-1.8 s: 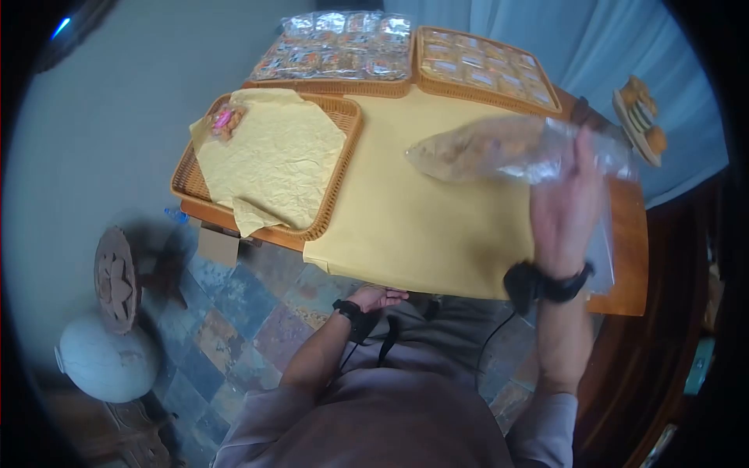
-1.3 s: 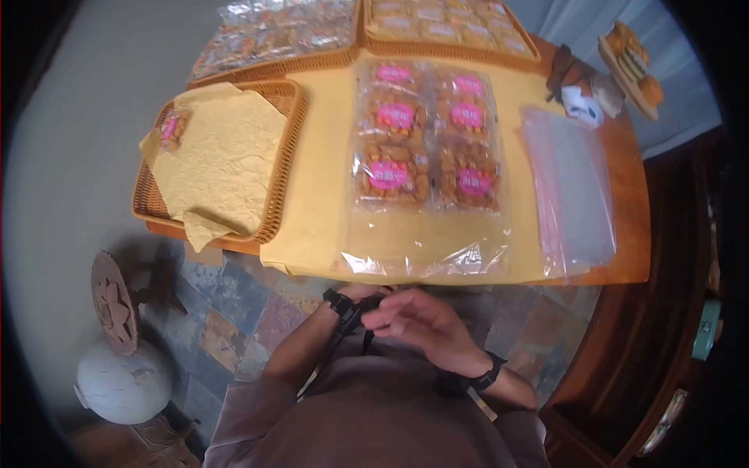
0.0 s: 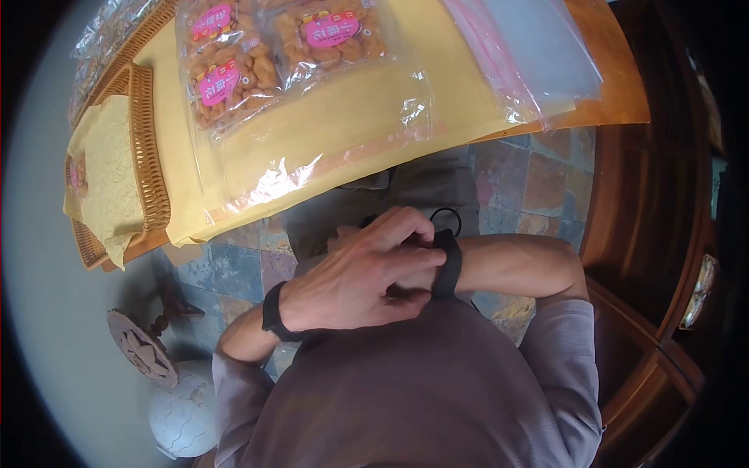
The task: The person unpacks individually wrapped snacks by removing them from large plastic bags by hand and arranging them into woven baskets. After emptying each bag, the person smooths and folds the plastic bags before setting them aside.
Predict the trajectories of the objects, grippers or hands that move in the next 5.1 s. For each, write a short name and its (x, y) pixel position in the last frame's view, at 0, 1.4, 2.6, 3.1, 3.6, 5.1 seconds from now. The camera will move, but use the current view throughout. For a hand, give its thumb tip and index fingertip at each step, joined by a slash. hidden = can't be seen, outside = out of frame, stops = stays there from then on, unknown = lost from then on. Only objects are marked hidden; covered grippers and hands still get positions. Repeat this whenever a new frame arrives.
left hand: (419, 300)/(439, 259) (429, 290)/(442, 270) (351, 265)/(337, 224) (347, 213)/(349, 178) (365, 196)/(332, 115) (298, 171)/(258, 96)
right hand: (359, 283)/(350, 276) (343, 221)/(344, 214) (376, 232)/(364, 212) (420, 126)/(415, 87) (404, 69)/(423, 19) (377, 96)/(396, 20)

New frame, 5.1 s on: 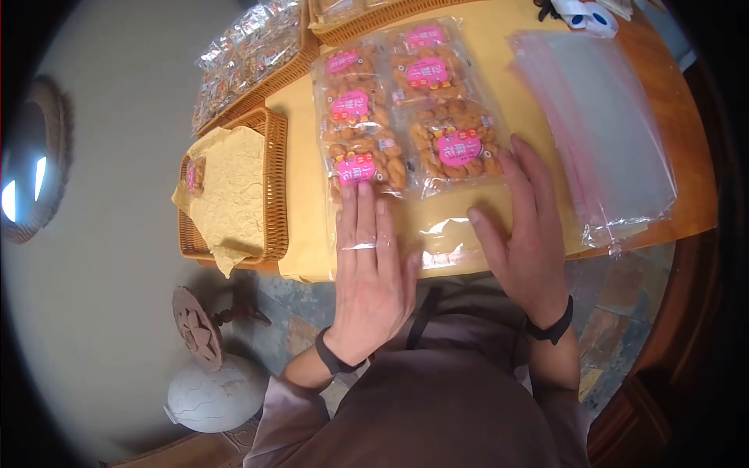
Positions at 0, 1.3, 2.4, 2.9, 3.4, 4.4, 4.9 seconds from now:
snack packet with pink label: (360, 167) (183, 208) (192, 223) stops
snack packet with pink label: (458, 147) (458, 147) (458, 147) (458, 147) (458, 147) (363, 301) (195, 227)
left hand: (406, 257)/(389, 198) (182, 224)/(178, 210) (200, 230)/(198, 223) (317, 338)/(321, 308) (439, 238)/(432, 178) (337, 313)/(327, 288) (201, 238)/(194, 230)
right hand: (479, 213)/(503, 152) (489, 203)/(501, 148) (490, 208)/(496, 148) (489, 208)/(497, 151) (481, 206)/(502, 148) (494, 209)/(518, 143) (493, 209)/(515, 140)

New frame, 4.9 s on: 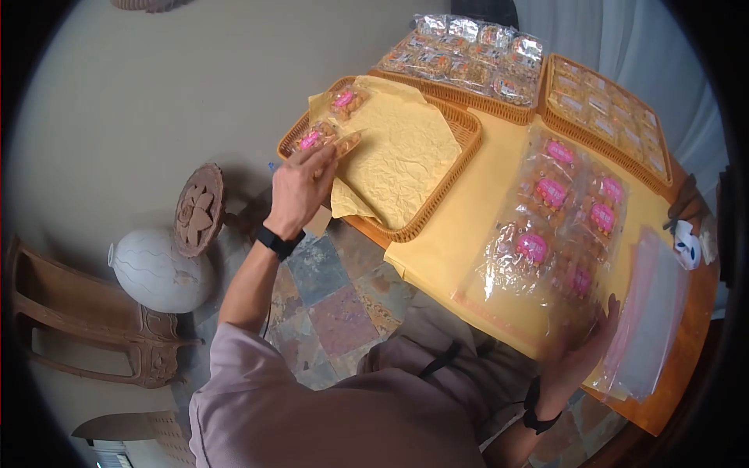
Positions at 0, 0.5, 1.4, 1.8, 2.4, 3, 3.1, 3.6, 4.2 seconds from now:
left hand: (334, 161)/(331, 147) (348, 158)/(327, 155) (349, 157)/(325, 133) (374, 178)/(365, 148) (471, 362)/(493, 338) (483, 366)/(502, 351) (485, 364)/(503, 350) (490, 368)/(508, 353) (498, 366)/(522, 340)
right hand: (571, 326)/(615, 297) (572, 325)/(613, 296) (570, 326)/(609, 296) (567, 325)/(610, 299) outside outside outside outside outside

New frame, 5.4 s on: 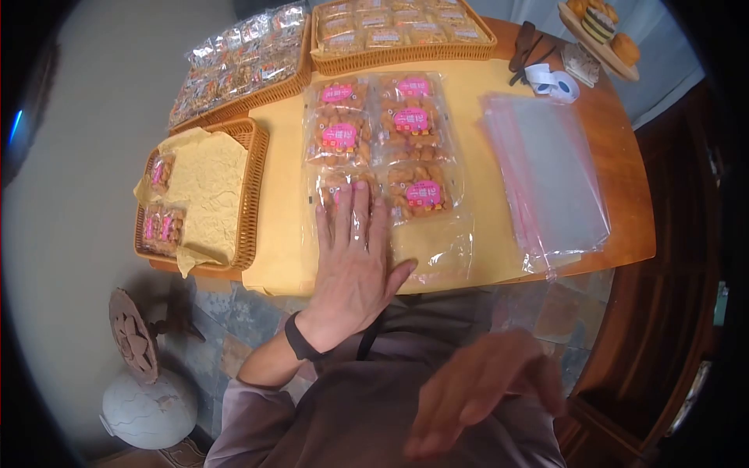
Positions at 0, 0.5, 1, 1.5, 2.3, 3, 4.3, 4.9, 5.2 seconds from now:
snack packet with pink label: (348, 197) (352, 203) (368, 234) (376, 314) (184, 215) (197, 216) (197, 222) stops
left hand: (404, 264)/(378, 198) (385, 253)/(361, 200) (376, 269)/(361, 220) (367, 350)/(359, 303) (189, 231)/(166, 215) (201, 234)/(188, 242) (376, 290)/(385, 265) (391, 302)/(387, 272) (394, 304)/(389, 279)
right hand: (532, 445)/(469, 465) (555, 464)/(480, 457) (507, 201)/(487, 216) (504, 203)/(494, 224) (496, 207)/(495, 231) (499, 206)/(496, 231) (415, 330)/(404, 315) (433, 328)/(414, 307) (434, 325)/(419, 305)

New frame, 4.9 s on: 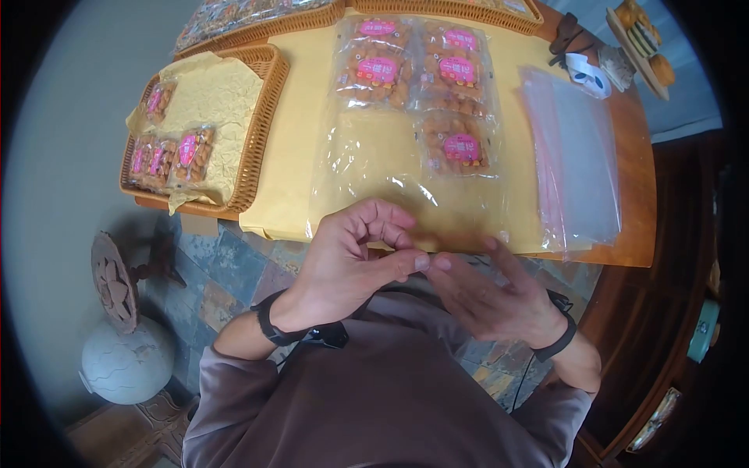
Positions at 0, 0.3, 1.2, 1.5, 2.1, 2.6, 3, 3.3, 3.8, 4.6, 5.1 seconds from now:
left hand: (417, 259)/(415, 224) (421, 261)/(416, 232) (403, 248)/(424, 245) (418, 267)/(425, 254) (419, 288)/(431, 271) (424, 282)/(423, 269) (421, 284)/(415, 274) (425, 286)/(422, 279) (426, 289)/(426, 279) (432, 297)/(447, 282) (423, 314)/(447, 295)
right hand: (453, 293)/(437, 268) (454, 290)/(441, 266) (456, 294)/(442, 278) (462, 296)/(440, 275) (461, 303)/(445, 292) (441, 287)/(439, 269) (443, 284)/(441, 277) (442, 285)/(438, 280) (452, 275)/(445, 277) (483, 385)/(483, 359) (484, 280)/(475, 259)

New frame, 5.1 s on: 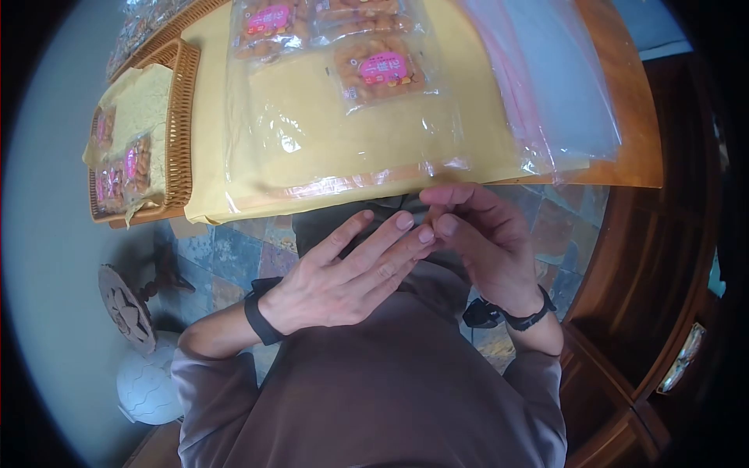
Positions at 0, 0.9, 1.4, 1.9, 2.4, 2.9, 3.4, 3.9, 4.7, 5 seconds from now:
snack packet with pink label: (382, 69) (382, 69) (382, 69) (384, 72) (366, 116) (142, 164) (151, 158) (161, 155) (150, 162) (143, 167)
left hand: (386, 274)/(410, 247) (383, 262)/(402, 243) (376, 246)/(383, 215) (392, 164)/(376, 84) (391, 174)/(367, 95) (154, 218)/(108, 165) (121, 171)/(116, 154) (135, 164)/(138, 137) (138, 165)/(136, 131) (395, 375)/(411, 361)
right hand: (444, 223)/(426, 197) (445, 210)/(420, 200) (460, 326)/(461, 219) (470, 345)/(490, 269) (408, 171)/(435, 79) (453, 150)/(461, 77) (441, 149)/(452, 85) (433, 140)/(448, 84) stops

